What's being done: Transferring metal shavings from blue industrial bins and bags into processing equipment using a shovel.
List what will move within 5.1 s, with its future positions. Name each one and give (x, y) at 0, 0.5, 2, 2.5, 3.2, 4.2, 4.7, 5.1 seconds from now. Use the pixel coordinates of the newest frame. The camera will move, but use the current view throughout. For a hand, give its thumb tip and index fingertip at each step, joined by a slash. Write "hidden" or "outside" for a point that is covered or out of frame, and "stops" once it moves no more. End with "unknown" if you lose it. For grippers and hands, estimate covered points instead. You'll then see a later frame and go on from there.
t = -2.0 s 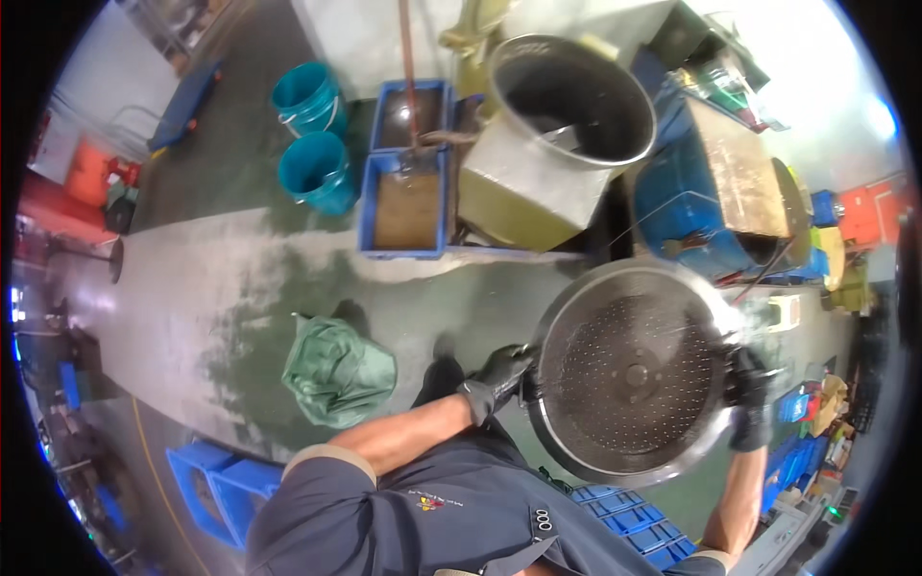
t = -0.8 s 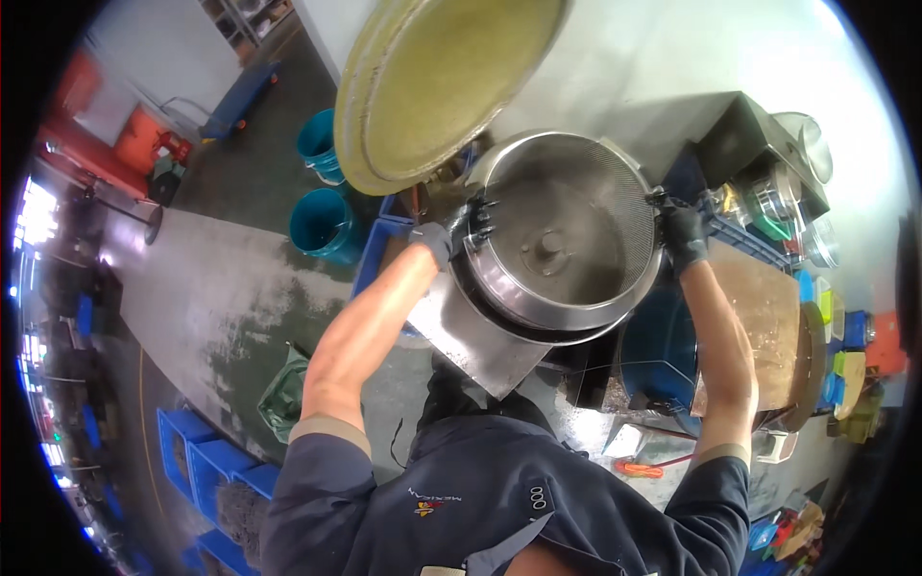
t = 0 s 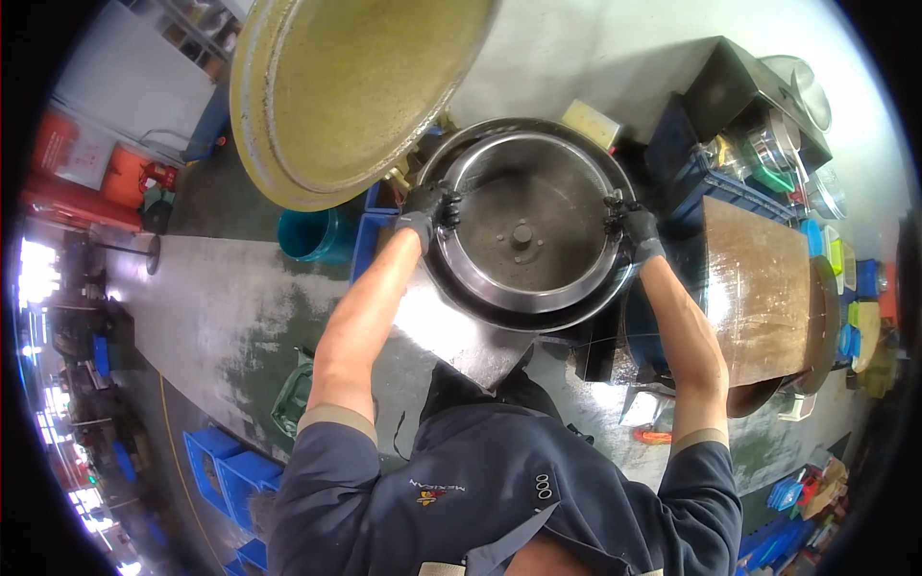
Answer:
perforated steel basket: (529, 223) (534, 225) (510, 233) (510, 233) hidden hidden hidden hidden
nearly empty green woven bag: (292, 399) (292, 399) (292, 399) (292, 399) (299, 406) (303, 411) (224, 445) (191, 456)
left hand: (451, 186)/(449, 194) (467, 184)/(470, 200) (413, 332)/(423, 332) (352, 458)/(358, 459) (321, 414)/(328, 426) (313, 465)/(316, 464) (238, 486)/(242, 483) (193, 493)/(198, 492)
right hand: (615, 205)/(607, 201) (617, 224)/(624, 206) (609, 382)/(609, 376) (474, 367)/(476, 370) (355, 356)/(362, 345) (325, 361)/(328, 367) (198, 422)/(199, 420) (168, 426)/(168, 425)

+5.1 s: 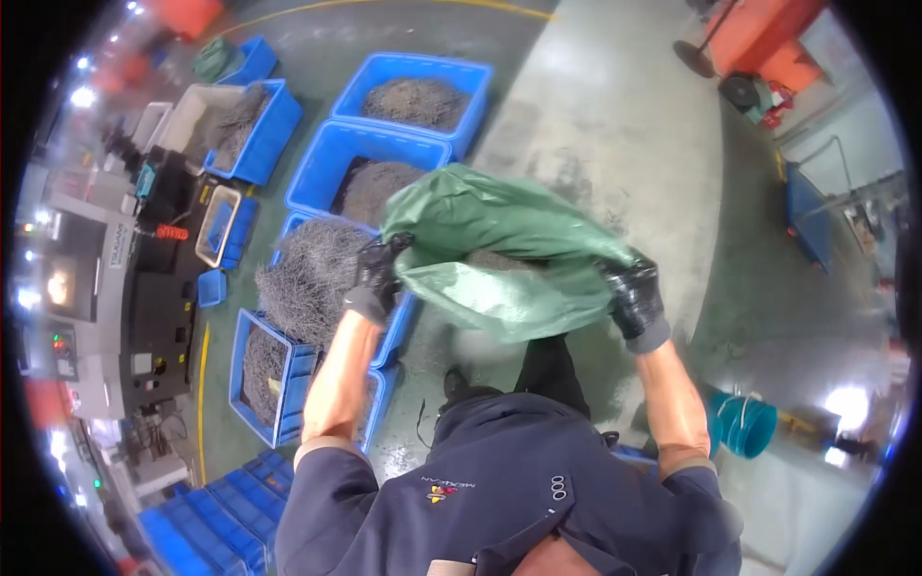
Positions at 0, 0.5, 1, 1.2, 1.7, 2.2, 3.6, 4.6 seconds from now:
nearly empty green woven bag: (504, 255) (473, 236) (466, 200) stops
left hand: (407, 237)/(409, 239) (413, 267)/(397, 269) (407, 150)/(405, 156) (459, 69)/(467, 72) (476, 77)/(479, 83) (414, 48)/(419, 48) (298, 52)/(301, 53) (270, 41)/(274, 38)
right hand: (599, 268)/(597, 257) (606, 178)/(599, 172) (685, 198)/(676, 207) (685, 138)/(679, 149) outside outside outside outside

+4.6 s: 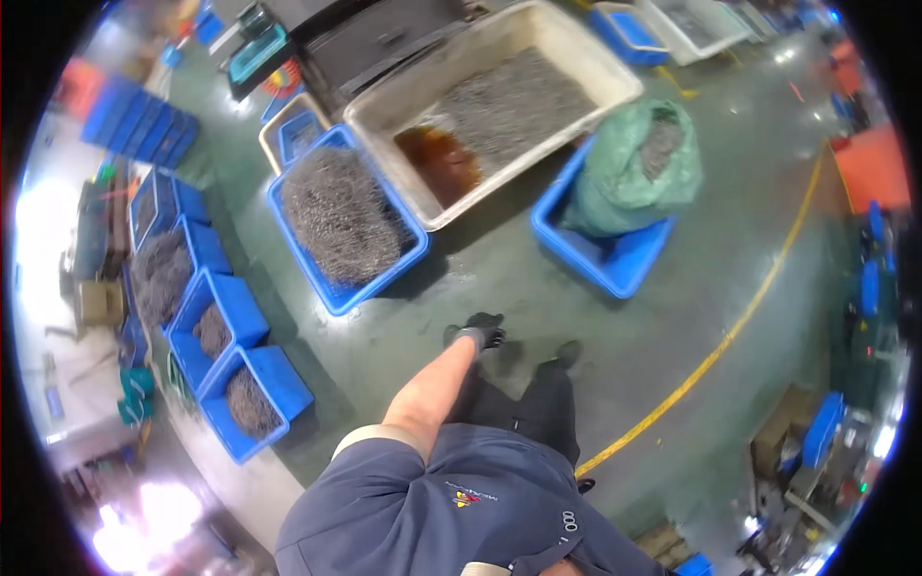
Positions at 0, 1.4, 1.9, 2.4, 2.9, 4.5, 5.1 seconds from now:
green woven bag full of metal shavings: (637, 170) (637, 170) (526, 290) (440, 324) (471, 307) (469, 319) (469, 319)
wide blue plastic bin: (601, 238) (578, 260) (478, 314) (466, 308) (444, 348) stops
left hand: (499, 314)/(500, 324) (547, 277)/(548, 285) (430, 348)/(422, 350) (399, 348)/(396, 337) (399, 443)/(408, 447) (360, 495)/(369, 490) (372, 534)/(378, 530)
right hand: (585, 511)/(579, 510) (704, 189)/(706, 176) (577, 272)/(591, 259) (479, 336)/(496, 311) (502, 313)/(528, 292) (544, 397)/(553, 383) (403, 379)/(410, 383)

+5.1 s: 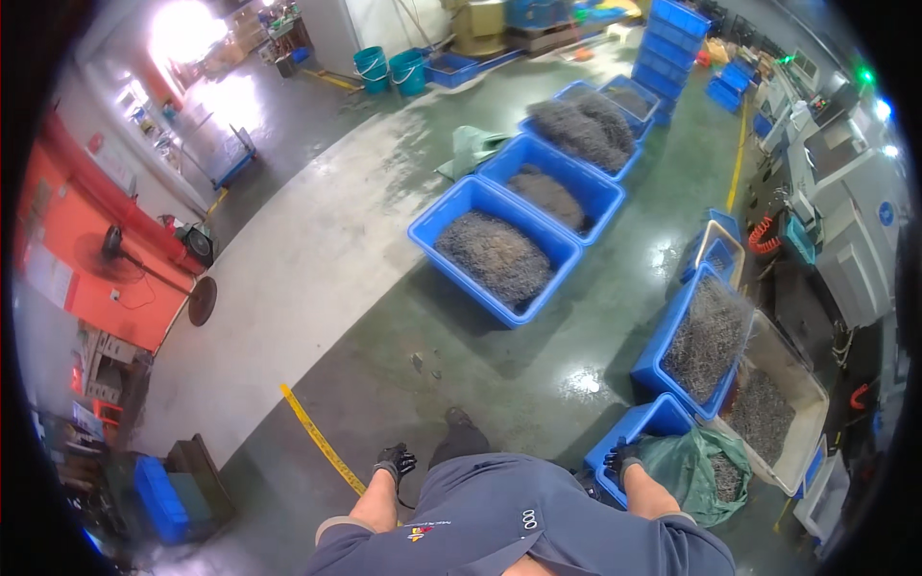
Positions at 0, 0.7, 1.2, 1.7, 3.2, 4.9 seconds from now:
left hand: (406, 441)/(412, 445) (359, 306)/(370, 310) (374, 234)/(376, 243) (410, 209)/(411, 214) (497, 247)/(495, 256) (644, 166)/(651, 171)
right hand: (623, 441)/(616, 447) (569, 352)/(559, 359) (524, 367)/(512, 376) (456, 402)/(471, 411) (541, 461)/(531, 466) (765, 227)/(762, 229)

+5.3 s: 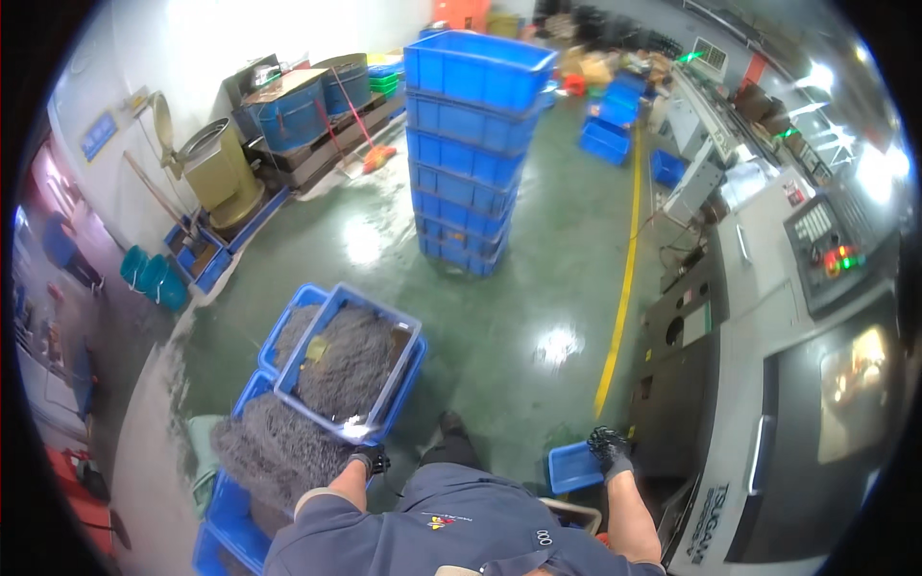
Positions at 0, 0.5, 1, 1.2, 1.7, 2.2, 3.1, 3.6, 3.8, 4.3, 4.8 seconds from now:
empty blue plastic crate: (478, 72) (478, 72) (463, 71) (472, 68) (391, 49) (260, 326) outside outside outside hidden hidden
left hand: (386, 443)/(390, 448) (390, 355)/(401, 357) (458, 436)/(462, 436) (477, 439)/(481, 439) (472, 488)/(479, 482) outside/(478, 574) outside outside outside outside outside
right hand: (612, 418)/(606, 422) (583, 140)/(575, 146) (532, 68)/(529, 58) (523, 57)/(522, 59) (462, 22)/(456, 31) (244, 259)/(247, 262) outside outside unknown

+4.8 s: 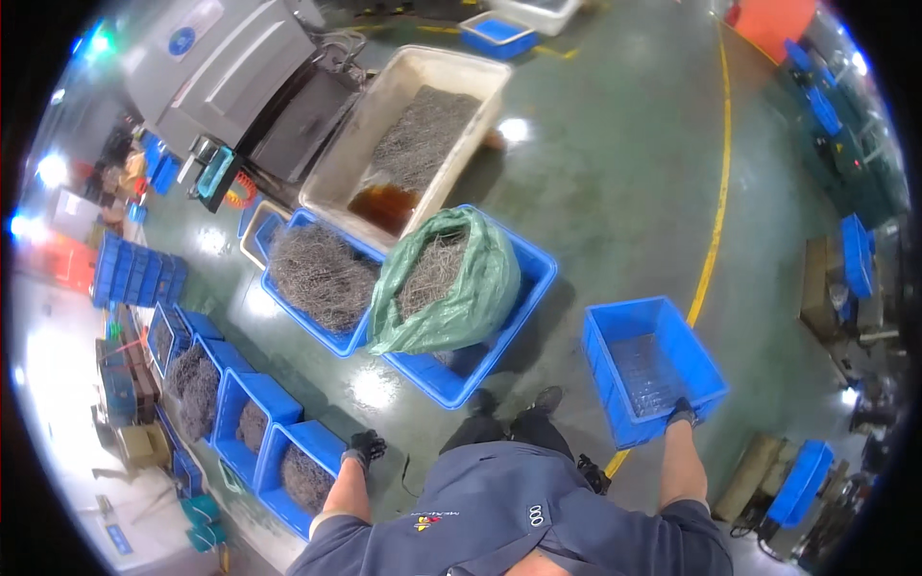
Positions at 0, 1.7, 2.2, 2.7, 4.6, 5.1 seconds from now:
empty blue plastic crate: (653, 370) (528, 148) hidden hidden hidden hidden
left hand: (371, 429)/(377, 433) (552, 460)/(556, 453) (566, 521)/(567, 514) outside/(475, 573) outside (193, 528)/(195, 525)
right hand: (678, 395)/(686, 401) (617, 242)/(620, 249) (491, 310)/(506, 313) (419, 409)/(417, 400) (262, 518)/(264, 510) (212, 494)/(216, 495)

